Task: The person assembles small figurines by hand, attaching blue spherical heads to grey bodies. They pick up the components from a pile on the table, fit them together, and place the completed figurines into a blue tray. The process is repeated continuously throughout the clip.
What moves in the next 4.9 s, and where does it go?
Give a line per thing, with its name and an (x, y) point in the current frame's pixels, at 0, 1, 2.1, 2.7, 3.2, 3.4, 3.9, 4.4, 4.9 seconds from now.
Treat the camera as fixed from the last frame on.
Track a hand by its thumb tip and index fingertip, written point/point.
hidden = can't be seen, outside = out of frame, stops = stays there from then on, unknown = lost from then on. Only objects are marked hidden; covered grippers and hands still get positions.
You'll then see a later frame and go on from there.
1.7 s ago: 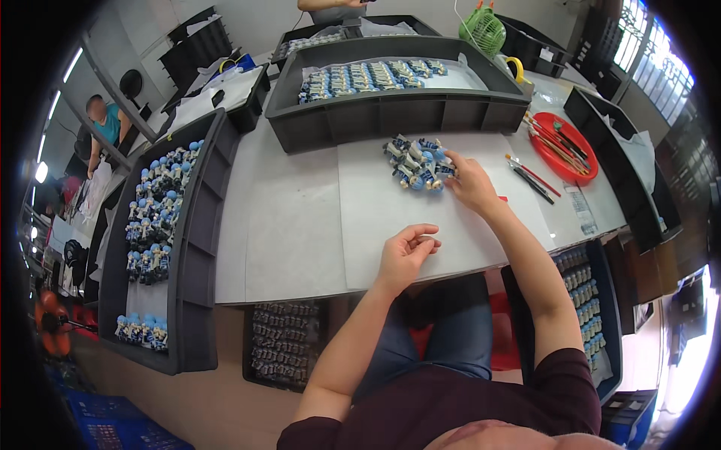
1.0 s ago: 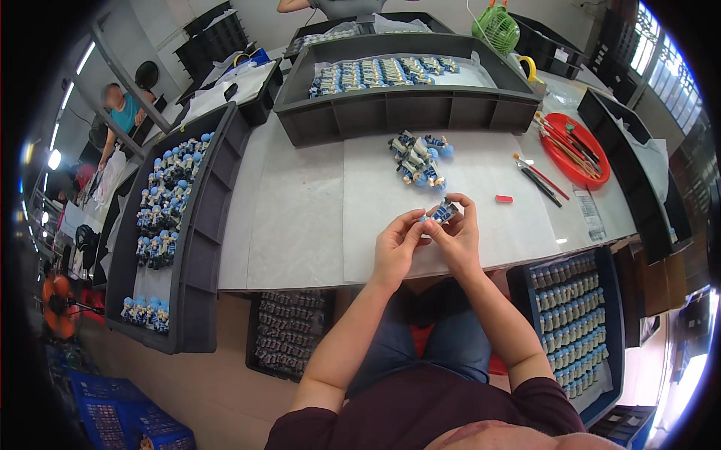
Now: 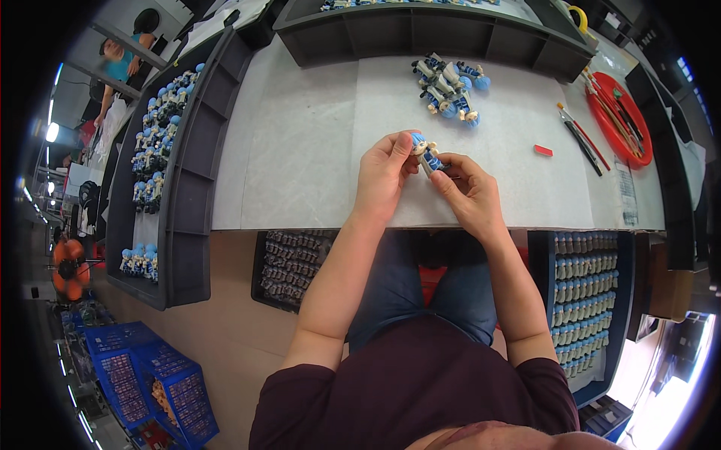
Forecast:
blue-haired figurine: (427, 155) (436, 151) (449, 167) (449, 165) (448, 162) (448, 164) (446, 160) (581, 271) (598, 360)
small flat red tool: (543, 151) (543, 151) (544, 150) (501, 157) (469, 152) (472, 152) (504, 135) stops
left hand: (402, 133)/(419, 134) (421, 150)/(419, 125) (447, 177)/(443, 153) (441, 176)/(443, 148) (440, 175)/(446, 151) (441, 176)/(446, 153) (435, 165)/(434, 150) (417, 150)/(420, 149) (410, 144)/(410, 140)
right hand: (435, 173)/(437, 160) (443, 175)/(463, 138) (546, 152)/(549, 134) (508, 158)/(505, 146) (462, 154)/(467, 143) (462, 154)/(471, 148) (482, 155)/(496, 131) (592, 284)/(594, 259) (598, 358)/(603, 358)

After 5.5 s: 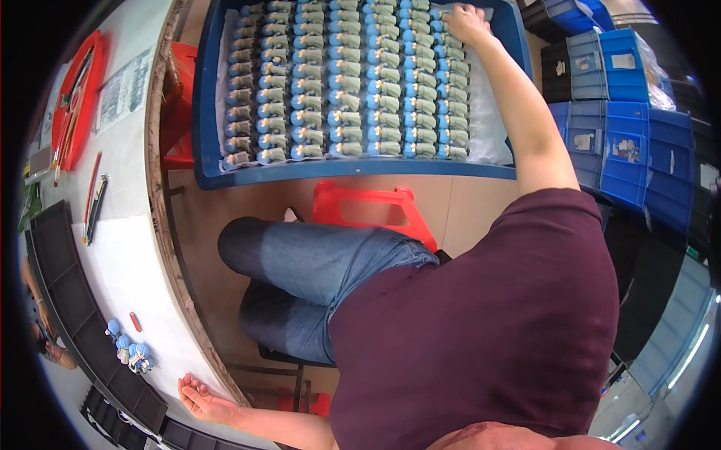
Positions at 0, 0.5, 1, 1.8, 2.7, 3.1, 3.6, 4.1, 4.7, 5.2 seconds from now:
left hand: (183, 390)/(180, 380) (182, 387)/(177, 378) (185, 387)/(180, 378) (187, 382)/(182, 375) (187, 364)/(183, 359) (185, 363)/(180, 359) (185, 362)/(181, 359) (185, 362)/(181, 359) outside outside
right hand: (446, 15)/(450, 11) (476, 138)/(457, 136) (456, 95)/(449, 76) (451, 44)/(446, 25) (152, 356)/(128, 365) (167, 348)/(158, 346) (163, 347)/(158, 344) (163, 354)/(159, 349) stops

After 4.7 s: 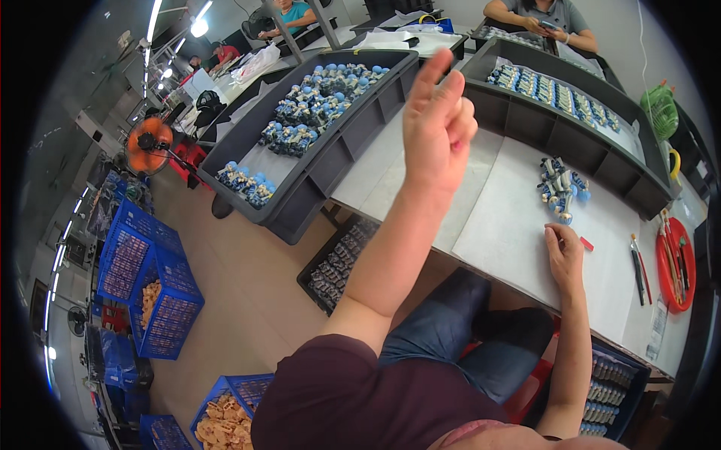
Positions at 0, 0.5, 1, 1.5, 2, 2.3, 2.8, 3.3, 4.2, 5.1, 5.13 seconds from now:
bunch of blue-haired figurines: (597, 112) (597, 112) (597, 112) (597, 112) (597, 112) (597, 112) (597, 112) (597, 112) (603, 130) (530, 166) (529, 183)
bunch of blue-haired figurines: (611, 120) (611, 120) (611, 120) (611, 120) (611, 120) (611, 120) (611, 120) (611, 120) (612, 132) (635, 189) (626, 202)
left hand: (437, 71)/(467, 79) (390, 55)/(423, 53) (388, 43)/(420, 52) (410, 44)/(437, 52) (479, 29)/(496, 38) (539, 57)/(544, 55) (599, 111)/(597, 102) (598, 126)/(600, 108) (598, 136)/(601, 121) (533, 177)/(550, 148) (529, 193)/(547, 163)
right hand: (550, 232)/(550, 228) (550, 232)/(550, 229) (550, 232)/(550, 229) (550, 235)/(551, 231) (546, 236)/(547, 234) (544, 239)/(545, 237) (622, 202)/(629, 185) (624, 139)/(622, 119) (614, 143)/(613, 121) (642, 209)/(631, 163) (632, 223)/(620, 177)

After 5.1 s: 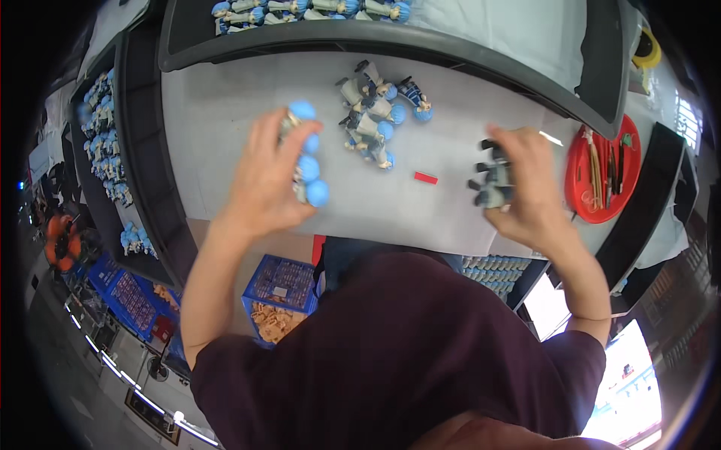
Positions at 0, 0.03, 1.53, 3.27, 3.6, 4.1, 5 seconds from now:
bunch of blue-haired figurines: (302, 155) (313, 164) (334, 159) (334, 159) hidden hidden hidden
bunch of blue-haired figurines: (495, 177) (477, 177) (437, 137) (437, 137) hidden hidden hidden
bunch of blue-haired figurines: hidden hidden outside (334, 126) (355, 135) hidden hidden
bunch of blue-haired figurines: (384, 9) (384, 9) outside (458, 169) (407, 85) hidden hidden
blue-haired figurine: hidden hidden hidden hidden hidden (363, 195) (390, 182)
right hand: (515, 180)/(512, 115) (495, 185)/(482, 125) outside (460, 181)/(454, 133) (409, 131)/(395, 87) (424, 189)/(426, 172) (385, 191)/(392, 183)

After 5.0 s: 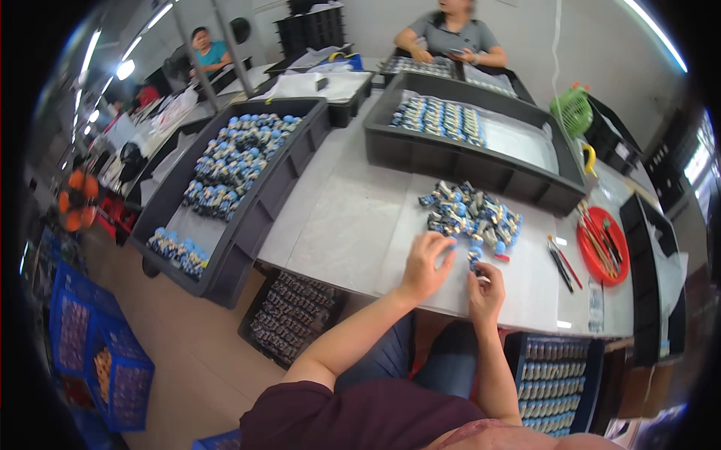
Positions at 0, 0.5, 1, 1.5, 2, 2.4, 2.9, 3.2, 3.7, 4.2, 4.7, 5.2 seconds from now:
blue-haired figurine: (477, 263) (457, 274) (450, 270) (451, 272) (453, 273) (452, 273) (453, 272) (452, 271) (468, 278) (500, 297) stops
left hand: (451, 252)/(452, 240) (454, 259)/(462, 254) (443, 251)/(452, 252) (447, 252)/(454, 252) (446, 254)/(453, 252) (445, 254)/(453, 252) (446, 255)/(454, 252) (444, 255)/(451, 252) (475, 271)/(476, 263) (513, 291)/(512, 284) stops
right hand: (471, 276)/(477, 266) (453, 291)/(463, 282) (454, 288)/(458, 275) (459, 286)/(461, 271) (461, 285)/(462, 270) (460, 287)/(462, 270) (461, 286)/(463, 270) (460, 287)/(462, 270) (481, 310)/(495, 277) (333, 377)/(282, 315) (331, 375)/(289, 318) (339, 374)/(297, 315)

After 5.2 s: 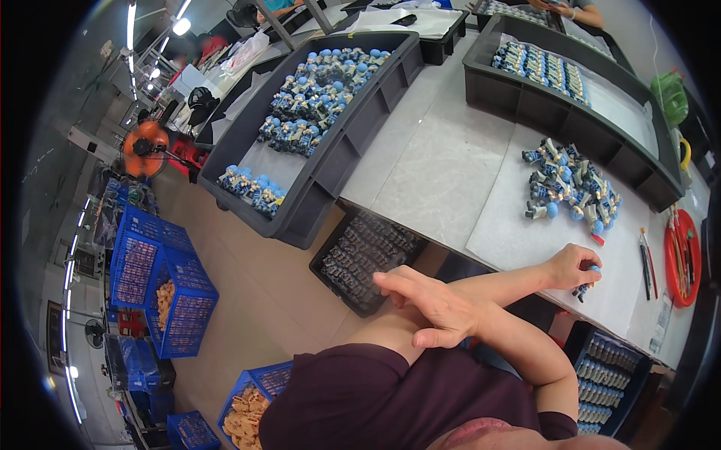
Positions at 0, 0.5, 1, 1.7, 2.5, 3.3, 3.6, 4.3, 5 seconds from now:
right hand: (415, 345)/(381, 271) (414, 348)/(380, 281) (418, 329)/(385, 263) (593, 176)/(474, 154) (589, 152)/(425, 151) (607, 158)/(415, 156) (580, 145)/(398, 159) (568, 142)/(402, 159) (424, 321)/(364, 233)

